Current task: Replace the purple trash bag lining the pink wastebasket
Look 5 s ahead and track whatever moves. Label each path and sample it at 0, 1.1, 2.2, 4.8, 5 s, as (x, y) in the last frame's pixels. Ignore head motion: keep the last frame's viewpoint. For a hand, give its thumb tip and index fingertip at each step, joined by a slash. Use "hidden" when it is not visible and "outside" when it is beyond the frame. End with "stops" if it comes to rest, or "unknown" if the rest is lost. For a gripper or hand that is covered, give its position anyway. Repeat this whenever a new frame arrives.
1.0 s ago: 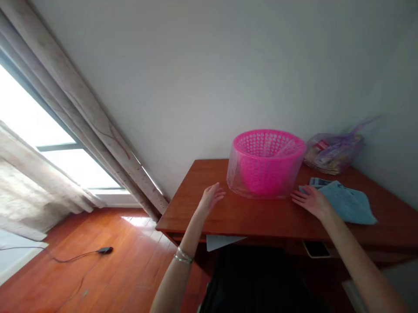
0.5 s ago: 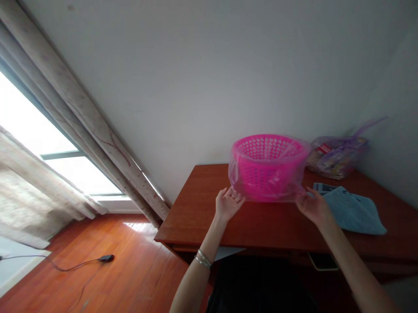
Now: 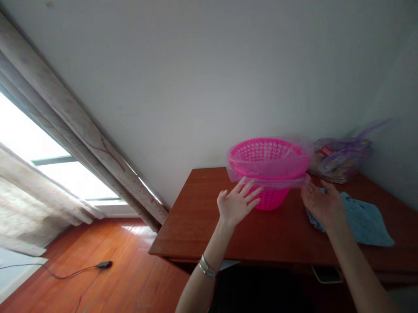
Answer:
empty translucent purple trash bag: (269, 165) (269, 163) (270, 163) (274, 140) (275, 137)
left hand: (229, 189)/(244, 179) (230, 174)/(227, 165) (231, 166)/(230, 157) (218, 113)/(218, 115) (216, 107)/(215, 112)
right hand: (318, 185)/(309, 175) (311, 171)/(313, 160) (323, 154)/(323, 151) (346, 113)/(344, 115) (361, 103)/(356, 103)

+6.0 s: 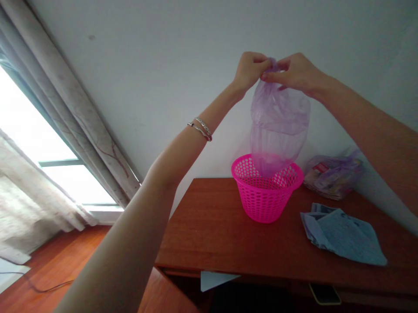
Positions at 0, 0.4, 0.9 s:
empty translucent purple trash bag: (279, 122) (276, 118) (295, 94)
left hand: (266, 65)/(268, 74) (273, 50)/(278, 55) (204, 126)/(201, 112)
right hand: (272, 63)/(270, 77) (274, 45)/(275, 67) outside

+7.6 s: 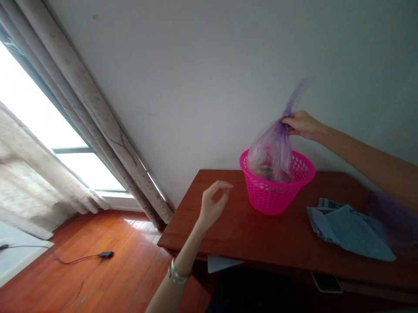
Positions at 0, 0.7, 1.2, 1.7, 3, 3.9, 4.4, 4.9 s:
purple trash bag containing rubbish: (270, 156) (270, 172) (271, 172) (270, 168) (275, 163) (277, 164) (277, 171) (275, 179)
left hand: (228, 193)/(232, 190) (273, 157)/(273, 157) (271, 158)/(271, 157) (248, 152)/(250, 154) (249, 151)/(253, 136) (253, 154)/(258, 146) (230, 176)/(234, 176) (234, 199)/(234, 197)
right hand: (281, 123)/(279, 124) (273, 160)/(279, 162) (280, 154)/(281, 159) (296, 154)/(291, 151) (309, 152)/(310, 143) (316, 146)/(310, 134) (344, 172)/(338, 174) (333, 204)/(327, 205)

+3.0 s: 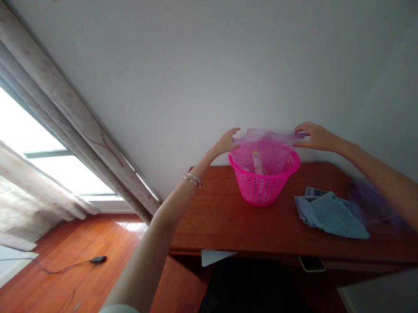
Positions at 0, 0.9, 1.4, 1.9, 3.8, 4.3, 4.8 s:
purple trash bag containing rubbish: (263, 156) (263, 157) (263, 164) (263, 172) (264, 173) (261, 175) (258, 178)
left hand: (236, 145)/(240, 130) (239, 148)/(245, 140) (217, 171)/(222, 172) (223, 194)/(223, 192) unknown
right hand: (294, 144)/(295, 135) (299, 138)/(294, 126) (323, 161)/(319, 163) (316, 192)/(311, 194) (288, 178)/(290, 175) unknown

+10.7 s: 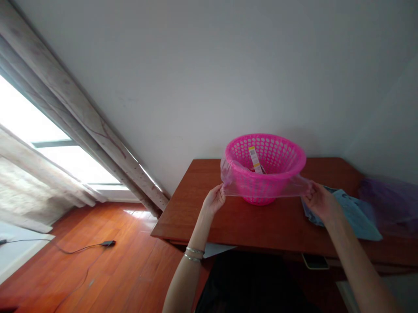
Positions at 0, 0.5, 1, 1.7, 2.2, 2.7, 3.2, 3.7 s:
purple trash bag containing rubbish: (264, 173) (265, 171) (264, 170) (264, 164) (265, 158) (262, 146) (264, 144) (266, 143)
left hand: (222, 187)/(223, 183) (225, 180)/(225, 177) (224, 173)/(226, 169) unknown
right hand: (310, 186)/(311, 183) (308, 178)/(310, 173) (307, 170)/(312, 164) (320, 148)/(319, 149) unknown

